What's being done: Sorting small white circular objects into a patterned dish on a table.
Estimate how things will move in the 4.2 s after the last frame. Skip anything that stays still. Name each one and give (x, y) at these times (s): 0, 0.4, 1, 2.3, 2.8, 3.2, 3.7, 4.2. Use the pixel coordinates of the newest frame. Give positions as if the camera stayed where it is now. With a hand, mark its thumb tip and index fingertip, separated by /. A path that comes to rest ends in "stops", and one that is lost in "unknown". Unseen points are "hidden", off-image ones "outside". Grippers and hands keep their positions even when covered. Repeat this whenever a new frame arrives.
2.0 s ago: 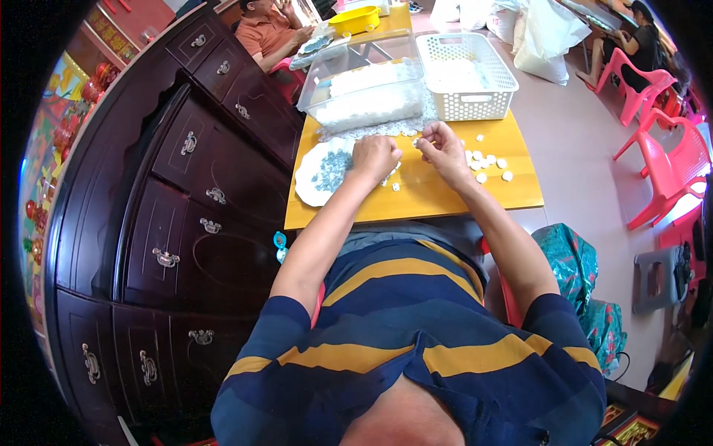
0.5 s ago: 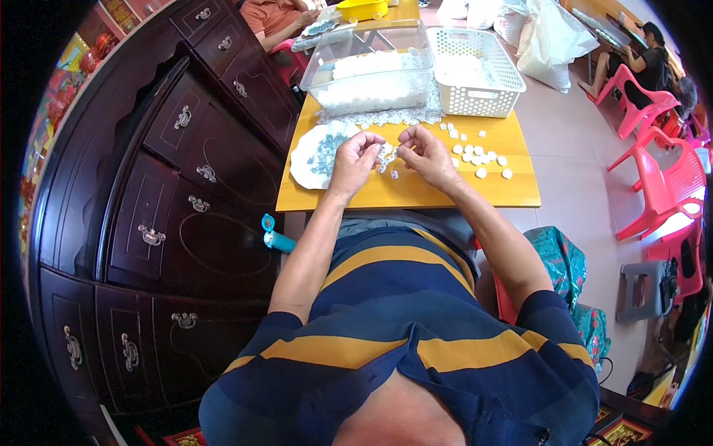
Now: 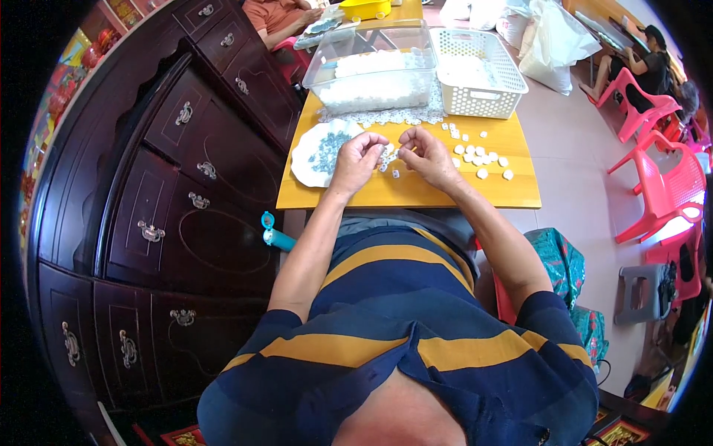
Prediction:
left hand: (382, 145)/(388, 145) (382, 148)/(389, 147) (385, 149)/(390, 147) (397, 159)/(394, 144) (397, 158)/(394, 146) (396, 155)/(394, 146) (393, 160)/(392, 154) (404, 163)/(400, 161)
right hand: (400, 151)/(402, 144) (400, 153)/(402, 145) (397, 154)/(399, 147) (400, 146)/(399, 153) (400, 146)/(397, 154) (399, 146)/(398, 156) (435, 141)/(439, 143) (444, 145)/(449, 142)

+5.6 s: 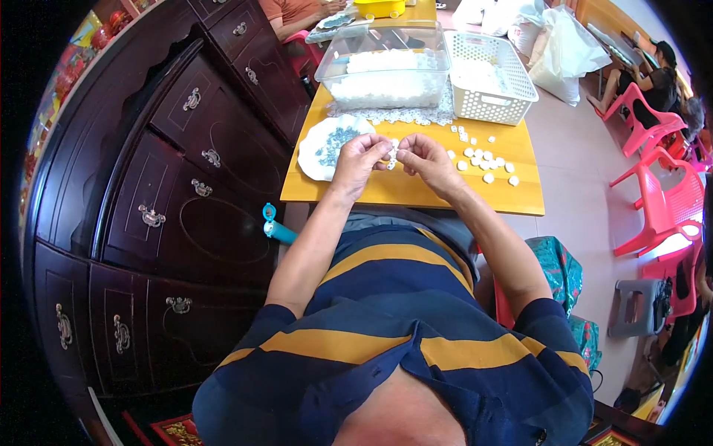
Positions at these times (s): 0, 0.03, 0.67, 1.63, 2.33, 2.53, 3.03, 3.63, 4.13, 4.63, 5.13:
small white plastic piece: (394, 146) (394, 146) (395, 145) (395, 148) (395, 148) (400, 146) (423, 132) (423, 133) (419, 135) (403, 149) (401, 151)
right hand: (399, 153)/(400, 153) (398, 153)/(400, 152) (400, 148)/(400, 145) (400, 150)/(400, 146) (399, 153)/(399, 148) (403, 149)/(402, 145) (424, 132)/(422, 130) (423, 133)/(422, 132) (419, 135)/(417, 134) (406, 148)/(404, 145) (405, 151)/(402, 148)

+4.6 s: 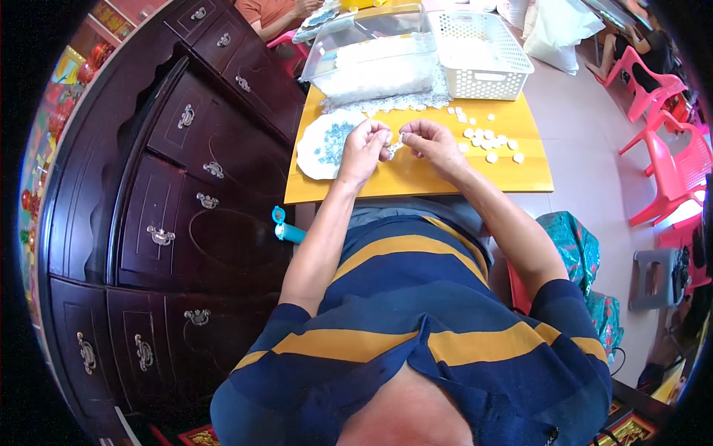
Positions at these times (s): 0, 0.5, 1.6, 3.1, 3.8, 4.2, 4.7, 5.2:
small white plastic piece: (401, 137) (399, 139) (400, 139) (396, 140) (396, 140) (397, 142) (399, 138) (432, 123)
left hand: (386, 131)/(389, 132) (386, 132)/(391, 129) (388, 135)/(391, 130) (389, 138)/(393, 133) (405, 151)/(399, 130) (403, 150)/(399, 134) (403, 145)/(403, 134) (397, 128)/(391, 113)
right hand: (404, 136)/(402, 134) (403, 139)/(400, 137) (403, 140)/(402, 140) (401, 143)/(399, 142) (401, 138)/(400, 143) (402, 137)/(403, 145) (404, 134)/(404, 143) (435, 119)/(439, 123)

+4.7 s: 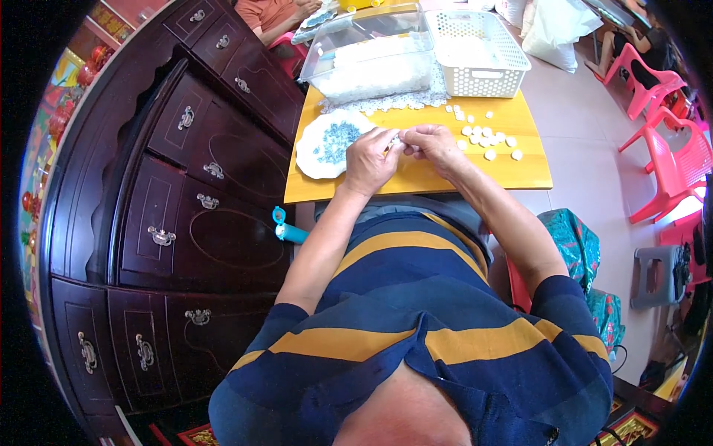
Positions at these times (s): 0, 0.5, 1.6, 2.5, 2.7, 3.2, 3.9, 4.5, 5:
small white plastic piece: (397, 137) (429, 122) (460, 147) hidden hidden hidden hidden hidden hidden
left hand: (400, 144)/(400, 133) (395, 127)/(389, 112) (412, 144)/(413, 135) (414, 173)/(412, 156) (417, 192)/(413, 172) (418, 197)/(416, 192) (377, 162)/(375, 163) (375, 151)/(377, 152) (385, 148)/(390, 144)
right hand: (402, 133)/(402, 142) (432, 118)/(436, 122) (464, 121)/(467, 122) (424, 127)/(427, 127) (410, 133)/(412, 126) (402, 135)/(407, 130) (416, 132)/(416, 132) (406, 145)/(403, 142) (399, 148)/(395, 140)

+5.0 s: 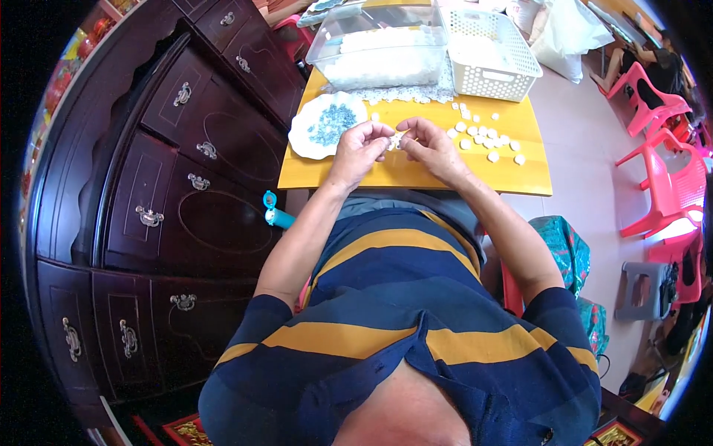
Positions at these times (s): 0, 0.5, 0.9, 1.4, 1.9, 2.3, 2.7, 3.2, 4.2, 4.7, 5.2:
small white plastic piece: (397, 137) (396, 140) (396, 140) (397, 139) (410, 131) (413, 128) (410, 130) (402, 138) (399, 145) (398, 151) (396, 140)
small white round cap: (386, 131) (386, 131) (386, 131) (386, 131) (386, 131) (385, 133) (384, 135) (383, 137) (391, 142) (394, 147) hidden
left hand: (387, 139)/(393, 135) (390, 142)/(392, 133) (390, 143)/(391, 133) (391, 140)/(394, 132) (377, 133)/(381, 121) (384, 132)/(386, 128) (383, 126)/(378, 126) (386, 143)/(386, 130) (392, 149)/(394, 137) (398, 151)/(401, 141) (405, 148)/(399, 122)
right hand: (402, 141)/(398, 132) (399, 142)/(398, 134) (400, 142)/(399, 133) (398, 142)/(403, 134) (412, 129)/(416, 125) (416, 126)/(420, 122) (415, 128)/(418, 123) (406, 138)/(407, 133) (402, 144)/(402, 139) (400, 147)/(399, 148) (402, 135)/(399, 140)

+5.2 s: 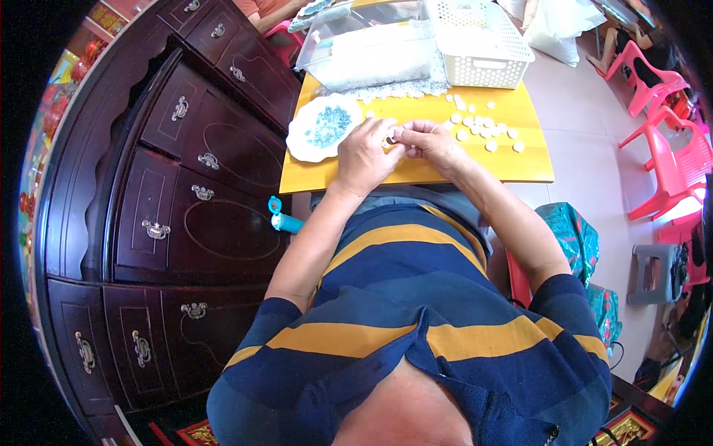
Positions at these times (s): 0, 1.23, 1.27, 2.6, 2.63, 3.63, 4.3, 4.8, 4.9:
small white plastic piece: (392, 137) (411, 123) (418, 121) hidden hidden hidden hidden hidden hidden
left hand: (402, 144)/(394, 119) (395, 137)/(390, 127) (393, 137)/(388, 128) (398, 137)/(397, 134) (395, 138)/(395, 135) (337, 153)/(334, 146) (337, 155)/(334, 153) (329, 143)/(325, 145) (326, 139)/(323, 140)
right hand: (398, 131)/(395, 137) (417, 118)/(419, 123) (423, 116)/(426, 120) (406, 136)/(406, 131) (406, 137)/(406, 132) (413, 134)/(411, 130) stops

